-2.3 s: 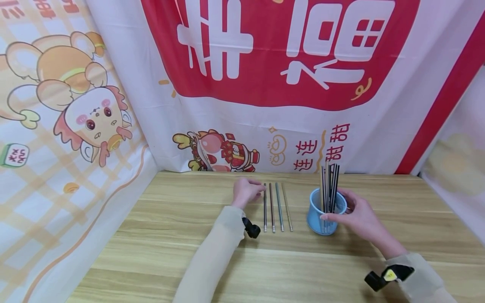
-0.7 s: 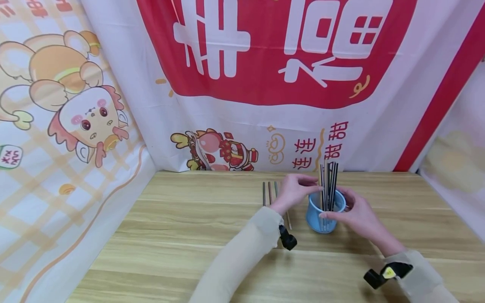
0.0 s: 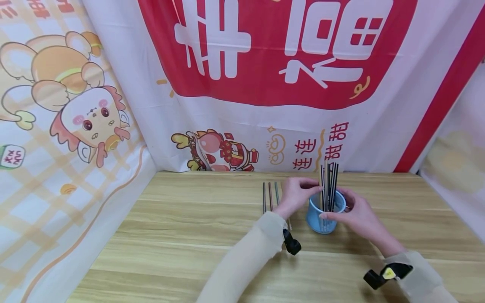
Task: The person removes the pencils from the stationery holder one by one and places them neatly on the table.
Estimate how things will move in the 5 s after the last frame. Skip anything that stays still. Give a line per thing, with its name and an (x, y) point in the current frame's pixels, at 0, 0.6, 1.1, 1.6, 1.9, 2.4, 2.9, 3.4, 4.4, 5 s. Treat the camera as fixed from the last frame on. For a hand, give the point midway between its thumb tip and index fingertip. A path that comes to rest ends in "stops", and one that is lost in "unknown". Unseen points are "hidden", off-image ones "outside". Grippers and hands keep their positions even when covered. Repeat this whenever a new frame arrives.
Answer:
yellow pencil: hidden hidden (315, 184) (308, 178) (305, 176) (291, 163) (271, 169) (261, 180) (254, 195) (253, 203)
left hand: (318, 185) (315, 179) (311, 174) (305, 168) (299, 161) (288, 153) (267, 156) (255, 164) (253, 180) (253, 189)

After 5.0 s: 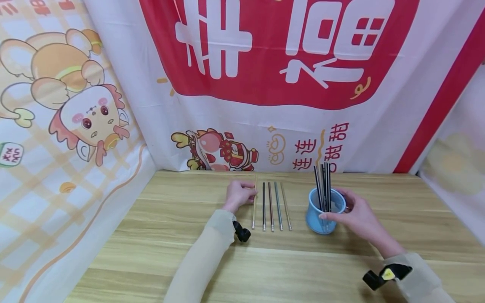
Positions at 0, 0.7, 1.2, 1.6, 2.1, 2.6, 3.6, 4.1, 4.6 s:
left hand: (252, 189) (253, 193) (252, 193) (252, 184) (272, 181) (294, 186) (315, 183) stops

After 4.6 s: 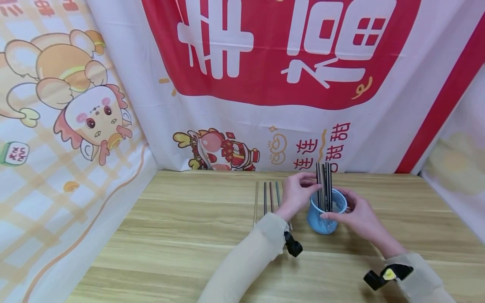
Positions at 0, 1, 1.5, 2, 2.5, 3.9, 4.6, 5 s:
dark striped pencil: (318, 185) (313, 179) (305, 173) (296, 167) (281, 170) (255, 179) (245, 182) (246, 189)
left hand: (316, 179) (310, 173) (300, 165) (288, 156) (273, 158) (250, 170) (243, 169) (244, 173)

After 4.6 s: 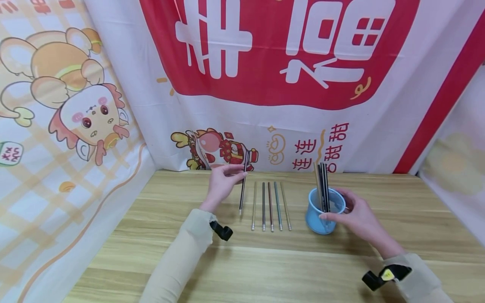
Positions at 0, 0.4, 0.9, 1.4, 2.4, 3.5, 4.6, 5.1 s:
dark striped pencil: (243, 183) (244, 189) (244, 197) (244, 203) (245, 204) stops
left hand: (242, 169) (242, 173) (242, 181) (243, 189) (243, 191) (268, 175) (314, 181) (316, 182)

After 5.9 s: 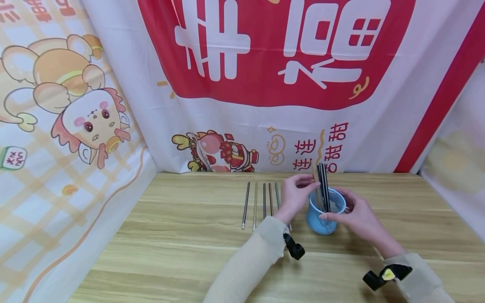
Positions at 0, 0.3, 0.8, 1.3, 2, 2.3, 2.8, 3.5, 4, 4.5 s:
yellow pencil: (318, 185) (315, 183) (310, 179) (301, 170) (279, 168) (267, 168) (250, 171) (239, 172) (234, 187) (235, 199)
left hand: (313, 179) (311, 175) (305, 170) (294, 158) (272, 157) (260, 158) (244, 162) (235, 161) (232, 172) (233, 185)

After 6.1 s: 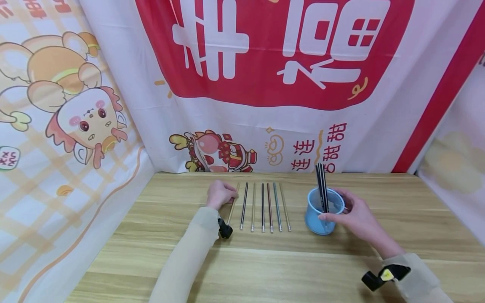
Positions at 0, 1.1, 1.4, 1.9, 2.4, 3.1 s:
left hand: (233, 193) (266, 177) (277, 179) (291, 177) (307, 180) (315, 184)

